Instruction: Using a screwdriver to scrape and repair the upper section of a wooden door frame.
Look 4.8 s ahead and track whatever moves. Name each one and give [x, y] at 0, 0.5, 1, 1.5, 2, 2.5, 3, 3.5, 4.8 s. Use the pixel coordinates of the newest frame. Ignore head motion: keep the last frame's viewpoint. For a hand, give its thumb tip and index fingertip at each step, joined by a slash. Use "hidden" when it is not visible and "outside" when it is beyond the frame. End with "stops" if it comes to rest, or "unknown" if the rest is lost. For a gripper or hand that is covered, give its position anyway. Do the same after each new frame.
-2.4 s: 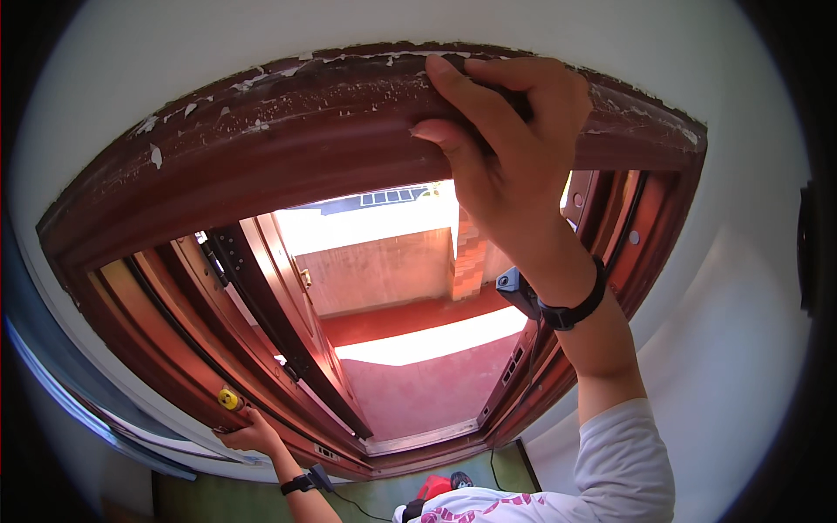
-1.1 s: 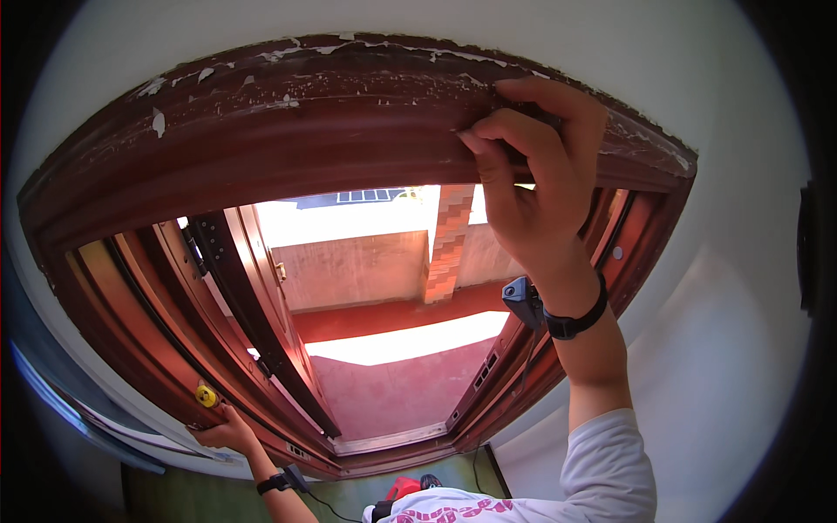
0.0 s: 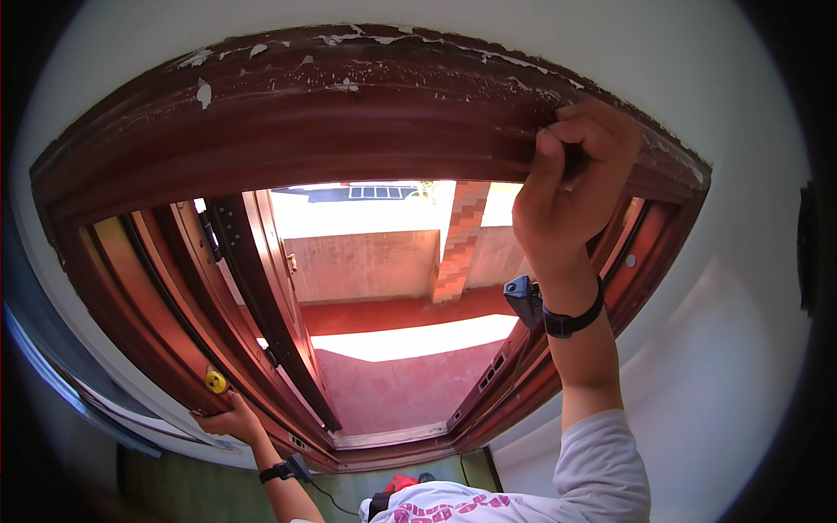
right hand: [531, 121]/[550, 122] [529, 115]/[543, 111] [516, 127]/[535, 82] [518, 131]/[530, 87] [530, 129]/[530, 86] [537, 128]/[531, 92] [527, 133]/[545, 124] [539, 137]/[555, 128] [541, 147]/[573, 142]

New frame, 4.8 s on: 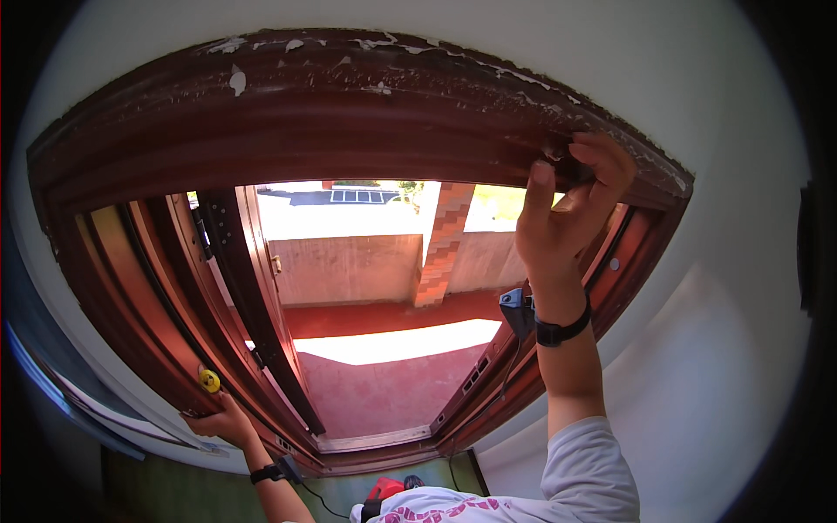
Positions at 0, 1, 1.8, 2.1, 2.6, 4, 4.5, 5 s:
yellow and black screwdriver: [209, 382] [203, 381] [192, 381] [188, 380] [160, 377] [130, 350] [130, 355] [167, 374]
strip of clear plastic film: [552, 154] [570, 156] [619, 181] [650, 186] [657, 312] hidden hidden hidden
left hand: [216, 389]/[181, 408] [214, 388]/[179, 409] [208, 385]/[174, 407] [206, 384]/[173, 407] [195, 382]/[162, 404] [185, 375]/[152, 399] [185, 377]/[149, 402] [195, 383]/[165, 408]
right hand: [539, 154]/[569, 150] [581, 170]/[591, 174] [653, 207]/[658, 213] [680, 208]/[681, 210] [676, 318]/[673, 313] [521, 510]/[517, 511] [517, 493]/[514, 496] [514, 416]/[515, 429]

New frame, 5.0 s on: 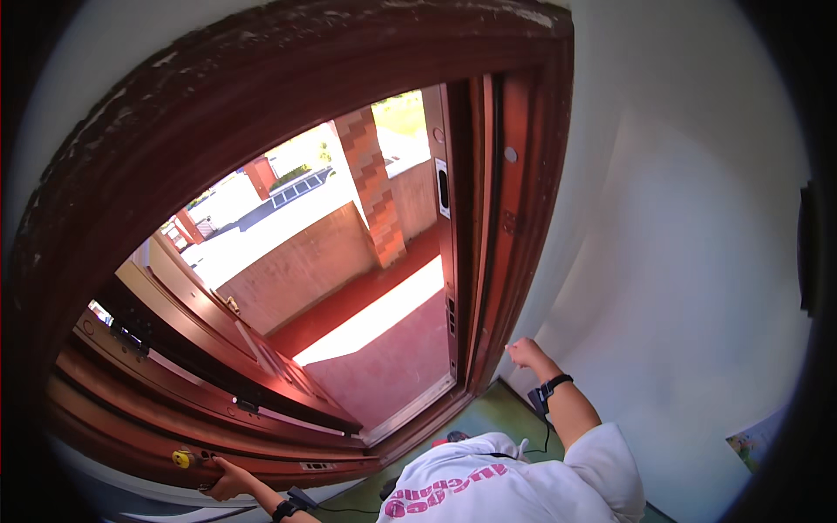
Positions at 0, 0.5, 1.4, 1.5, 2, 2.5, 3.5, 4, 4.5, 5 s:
yellow and black screwdriver: [187, 459] [199, 457] [222, 434] [224, 434] [227, 420] [229, 420] [229, 424] [231, 422] [229, 417] [225, 429]
left hand: [210, 453]/[202, 487] [215, 453]/[203, 485] [227, 448]/[208, 481] [226, 450]/[211, 484] [227, 445]/[211, 481] [228, 445]/[210, 480] [229, 448]/[211, 482] [228, 445]/[211, 480] [227, 442]/[210, 478] [225, 449]/[209, 482]
right hand: [506, 344]/[513, 357] [471, 216]/[458, 214] [46, 288]/[19, 286] unknown

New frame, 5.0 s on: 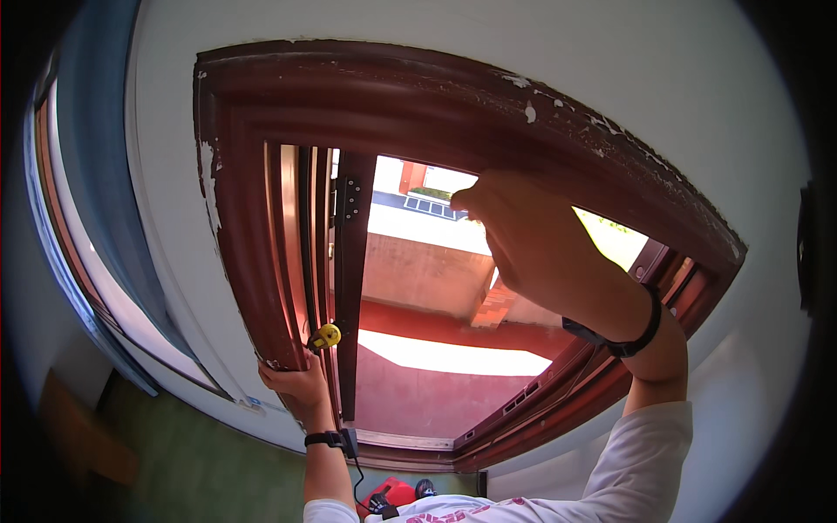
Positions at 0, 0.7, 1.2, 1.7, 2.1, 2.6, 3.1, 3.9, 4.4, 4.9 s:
right hand: [463, 207]/[479, 217] [469, 275]/[480, 269] [516, 145]/[522, 119] [493, 119]/[497, 108] [515, 110]/[506, 69] [521, 109]/[499, 67] [517, 108]/[492, 63] [524, 108]/[503, 60] [533, 114]/[505, 74] [530, 117]/[496, 90]

